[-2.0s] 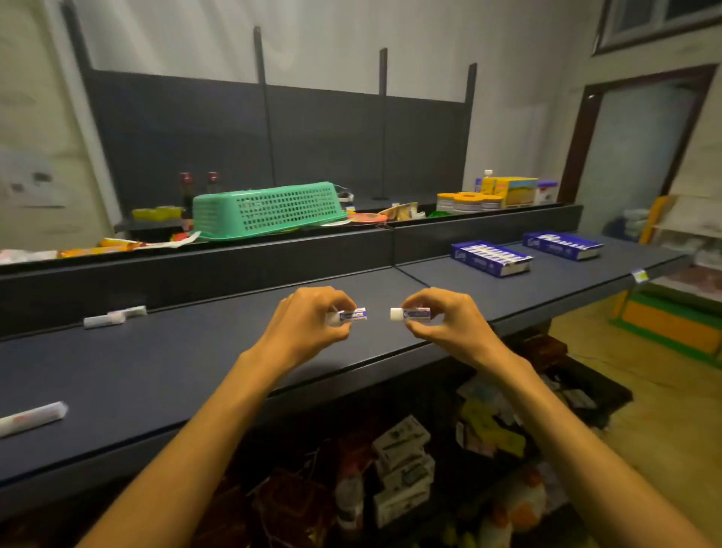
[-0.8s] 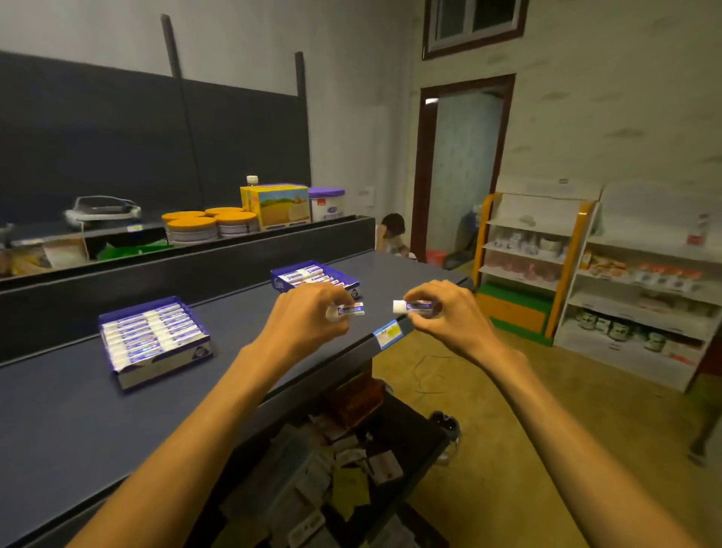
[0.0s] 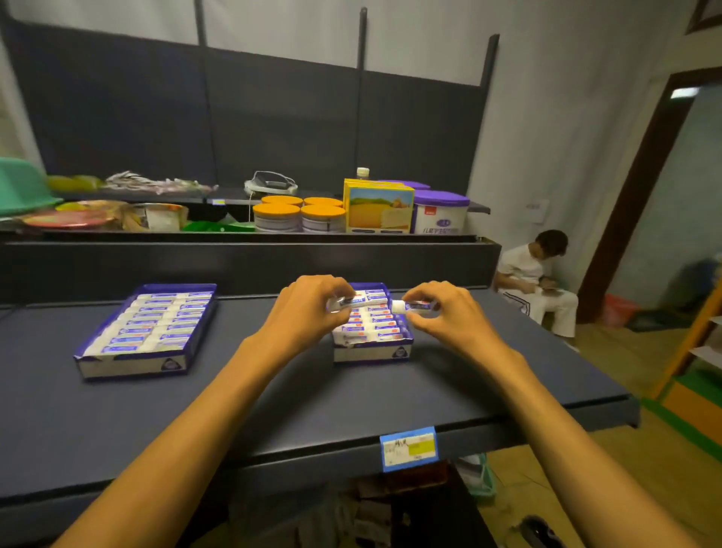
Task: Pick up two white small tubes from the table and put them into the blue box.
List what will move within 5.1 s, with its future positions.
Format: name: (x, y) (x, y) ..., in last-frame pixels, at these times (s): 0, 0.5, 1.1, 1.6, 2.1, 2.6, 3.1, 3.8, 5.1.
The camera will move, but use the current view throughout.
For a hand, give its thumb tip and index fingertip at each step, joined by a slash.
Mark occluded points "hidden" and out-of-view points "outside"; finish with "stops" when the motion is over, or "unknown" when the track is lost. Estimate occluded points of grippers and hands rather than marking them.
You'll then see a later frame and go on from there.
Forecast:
small white tube with blue label: (413, 306) (383, 287) (377, 300) (376, 303) (376, 303) hidden hidden hidden hidden
left hand: (353, 311)/(352, 295) (352, 304)/(353, 297) (350, 308)/(350, 295) (350, 306)/(350, 294) (353, 306)/(352, 292) (274, 315)/(265, 281) outside unknown
right hand: (404, 316)/(405, 297) (380, 295)/(379, 283) (373, 306)/(370, 294) (371, 309)/(365, 296) (373, 310)/(365, 296) (329, 300)/(318, 278) outside outside outside

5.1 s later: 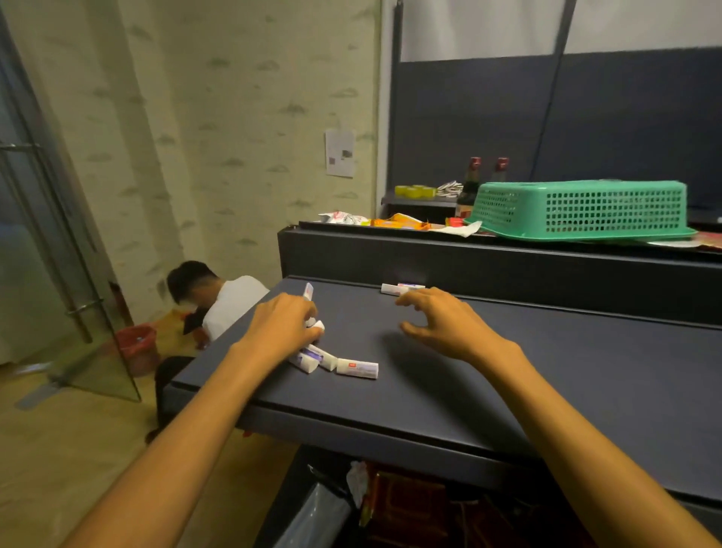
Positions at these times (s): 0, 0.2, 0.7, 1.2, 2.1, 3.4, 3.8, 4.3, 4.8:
small white tube with blue label: hidden hidden hidden (316, 325) (354, 283) (364, 283) (363, 284) (359, 285) (366, 293)
small white tube with blue label: (394, 290) (394, 290) (394, 290) (394, 290) (394, 290) (410, 293) (412, 289) (411, 290) (424, 321)
left hand: (321, 326)/(311, 324) (322, 327)/(320, 323) (316, 336)/(310, 319) (318, 330)/(323, 322) (356, 288)/(359, 275) (362, 290)/(371, 275) (362, 292)/(370, 277) (357, 293)/(365, 278) (362, 300)/(371, 283)
right hand: (399, 323)/(395, 298) (407, 309)/(404, 288) (423, 293)/(420, 277) (413, 298)/(412, 281) (408, 289)/(409, 278) (407, 304)/(404, 289) (403, 295)/(407, 284) (406, 295)/(415, 287) (420, 328)/(422, 315)

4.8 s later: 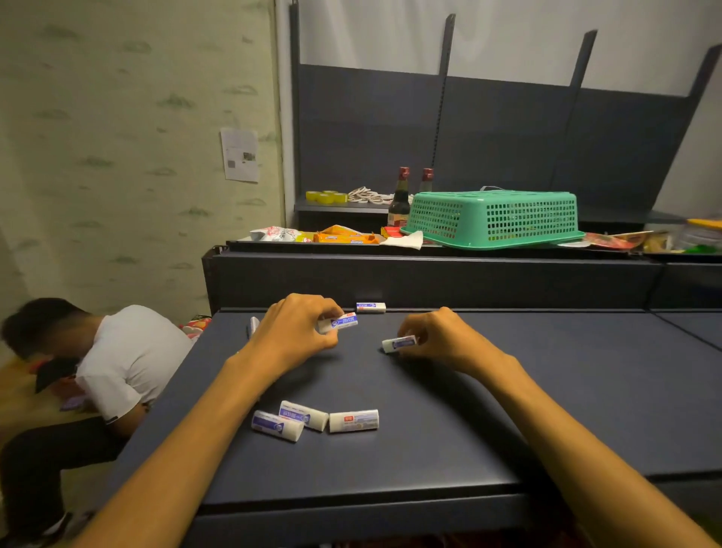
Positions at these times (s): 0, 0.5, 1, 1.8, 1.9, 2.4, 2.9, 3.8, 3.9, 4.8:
small white tube with blue label: (338, 323) (493, 340) outside outside outside outside outside outside outside outside
small white tube with blue label: (399, 343) (568, 358) outside outside outside outside outside outside outside outside
left hand: (337, 332)/(342, 311) (489, 352)/(493, 335) outside outside outside outside outside outside outside outside
right hand: (399, 353)/(397, 338) (566, 370)/(565, 355) outside outside outside outside outside outside outside outside

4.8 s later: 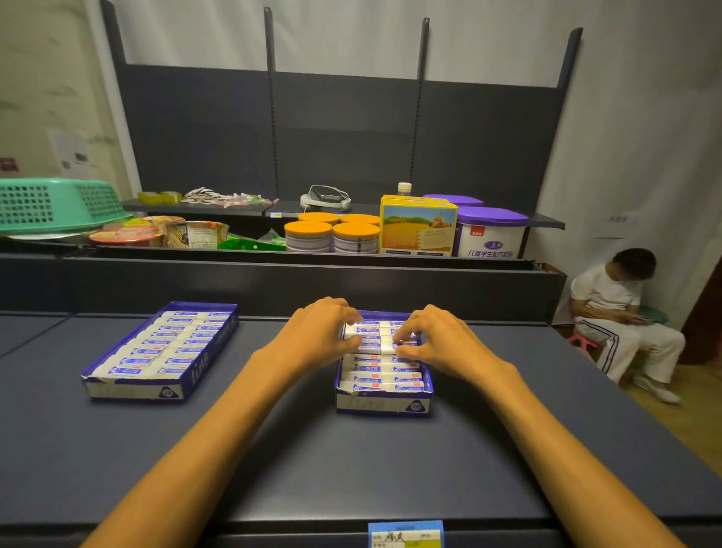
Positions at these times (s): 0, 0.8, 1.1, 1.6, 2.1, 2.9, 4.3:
left hand: (366, 335)/(365, 311) (328, 338)/(325, 311) (252, 369)/(249, 333) outside outside outside outside
right hand: (393, 350)/(392, 333) (393, 343)/(391, 315) (325, 357)/(319, 321) outside outside outside outside

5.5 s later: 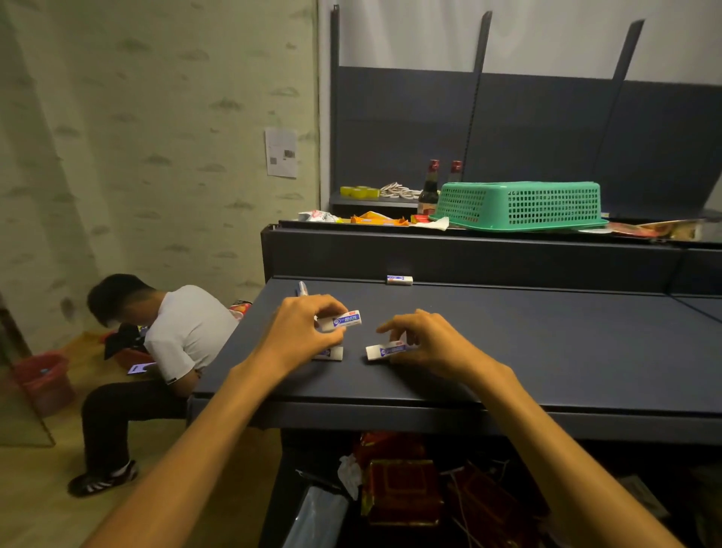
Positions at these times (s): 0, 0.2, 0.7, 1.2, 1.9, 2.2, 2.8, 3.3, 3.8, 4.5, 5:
small white tube with blue label: (341, 321) (339, 321) (346, 319) (353, 316) (467, 323) (622, 350) outside outside outside outside outside
small white tube with blue label: (387, 350) (391, 337) (408, 325) (413, 321) (534, 328) outside outside outside outside outside outside
left hand: (342, 328)/(347, 311) (342, 328)/(345, 311) (348, 327)/(350, 310) (355, 324)/(357, 308) (464, 334)/(470, 321) (614, 361)/(624, 347) outside outside outside outside outside
right hand: (387, 353)/(377, 331) (391, 346)/(387, 333) (392, 334)/(401, 324) (406, 330)/(409, 316) (527, 334)/(548, 320) outside/(718, 324) outside outside outside outside outside

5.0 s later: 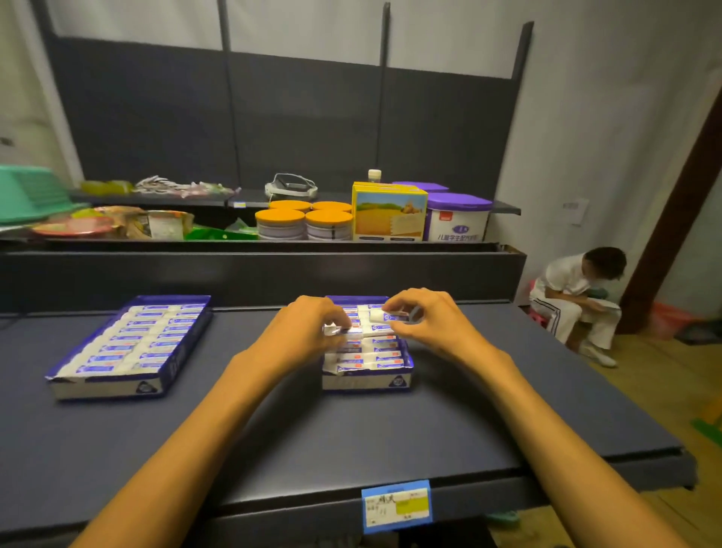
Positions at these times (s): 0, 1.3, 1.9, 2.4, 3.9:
small white tube with blue label: (390, 316) (380, 336) (379, 339) hidden hidden
left hand: (347, 339)/(350, 327) (345, 341)/(346, 327) (343, 332)/(340, 308) (250, 362)/(241, 322) unknown
right hand: (386, 326)/(384, 309) (372, 338)/(366, 326) (380, 325)/(379, 306) (315, 355)/(308, 326) outside

